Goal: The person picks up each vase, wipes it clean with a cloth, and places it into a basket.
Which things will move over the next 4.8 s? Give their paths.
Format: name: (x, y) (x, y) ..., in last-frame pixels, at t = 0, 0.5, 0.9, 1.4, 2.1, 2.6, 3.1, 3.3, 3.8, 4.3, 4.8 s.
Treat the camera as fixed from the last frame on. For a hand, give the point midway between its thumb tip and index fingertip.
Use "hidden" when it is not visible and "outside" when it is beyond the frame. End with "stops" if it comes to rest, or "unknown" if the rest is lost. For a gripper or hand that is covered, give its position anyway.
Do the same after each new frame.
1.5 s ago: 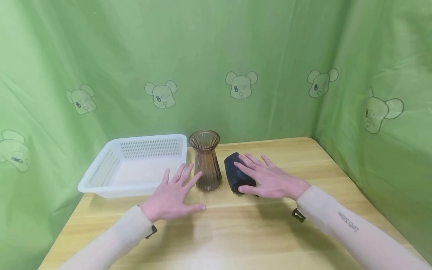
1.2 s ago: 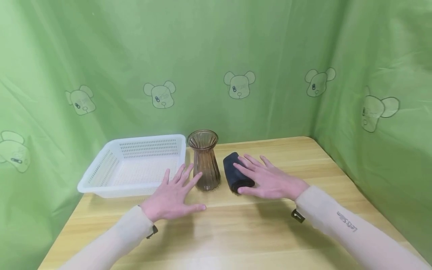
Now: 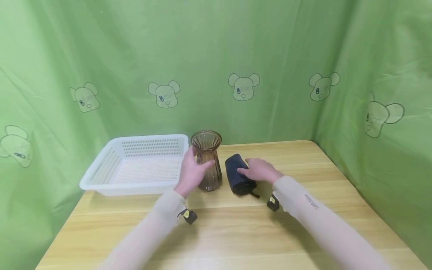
dark folded cloth: (240, 175) (240, 175) (236, 170) (229, 162) (229, 180) (228, 166) (230, 183) (231, 182) (230, 168) (233, 184) (230, 162)
right hand: (252, 164) (249, 168) (244, 158) (236, 146) (232, 164) (233, 150) (234, 167) (234, 168) (235, 151) (236, 169) (234, 147)

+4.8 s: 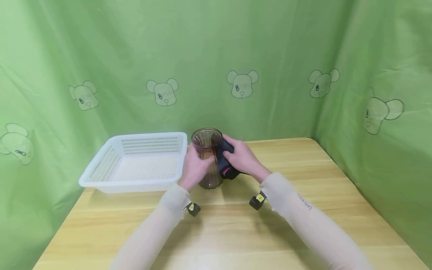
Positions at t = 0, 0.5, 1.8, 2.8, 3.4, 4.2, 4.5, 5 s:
dark folded cloth: (227, 160) (229, 179) (229, 181) (229, 182) (228, 162) (229, 178) (227, 163) (228, 177)
right hand: (233, 144) (233, 164) (233, 167) (232, 166) (232, 145) (233, 163) (232, 146) (232, 161)

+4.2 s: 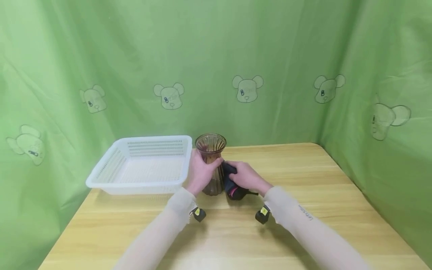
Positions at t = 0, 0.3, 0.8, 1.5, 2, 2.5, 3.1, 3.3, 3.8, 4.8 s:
dark folded cloth: (233, 181) (232, 167) (232, 180) (233, 163) (234, 185) (234, 167) (235, 185) (235, 183) (233, 165) (235, 163)
right hand: (237, 167) (236, 149) (237, 165) (238, 147) (238, 170) (238, 151) (239, 171) (239, 168) (238, 149) (238, 148)

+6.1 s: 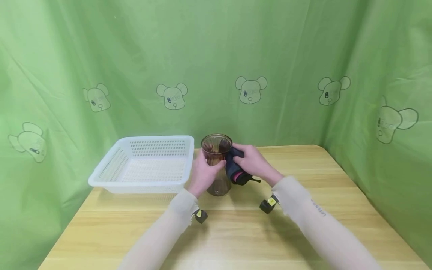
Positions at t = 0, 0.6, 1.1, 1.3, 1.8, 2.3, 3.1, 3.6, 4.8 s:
dark folded cloth: (236, 167) (239, 185) (237, 165) (236, 173) (239, 184) (238, 166) (239, 180) (238, 172) (237, 174)
right hand: (242, 150) (243, 170) (242, 149) (240, 157) (243, 171) (242, 151) (242, 164) (242, 157) (241, 159)

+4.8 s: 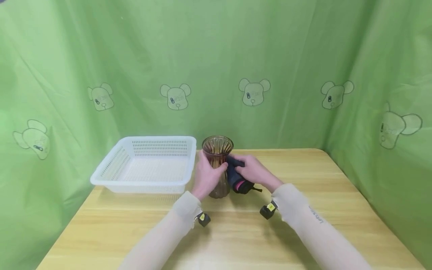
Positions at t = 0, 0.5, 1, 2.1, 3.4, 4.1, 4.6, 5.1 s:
dark folded cloth: (238, 175) (240, 186) (239, 170) (241, 167) (239, 170) (241, 187) (239, 170) (241, 187)
right hand: (242, 161) (244, 171) (245, 154) (245, 152) (243, 154) (244, 172) (244, 153) (244, 173)

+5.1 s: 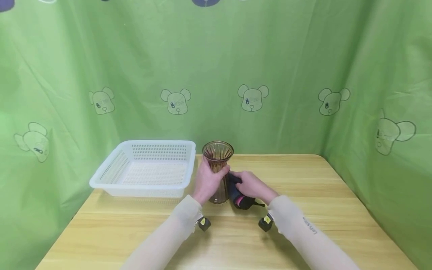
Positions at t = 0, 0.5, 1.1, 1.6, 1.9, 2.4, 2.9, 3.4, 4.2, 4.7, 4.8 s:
dark folded cloth: (240, 191) (239, 179) (239, 188) (240, 188) (240, 177) (239, 190) (240, 187) (238, 179) (239, 181) (239, 184) (239, 188)
right hand: (243, 177) (243, 163) (243, 173) (243, 172) (245, 161) (244, 174) (244, 171) (242, 164) (242, 165) (242, 169) (242, 172)

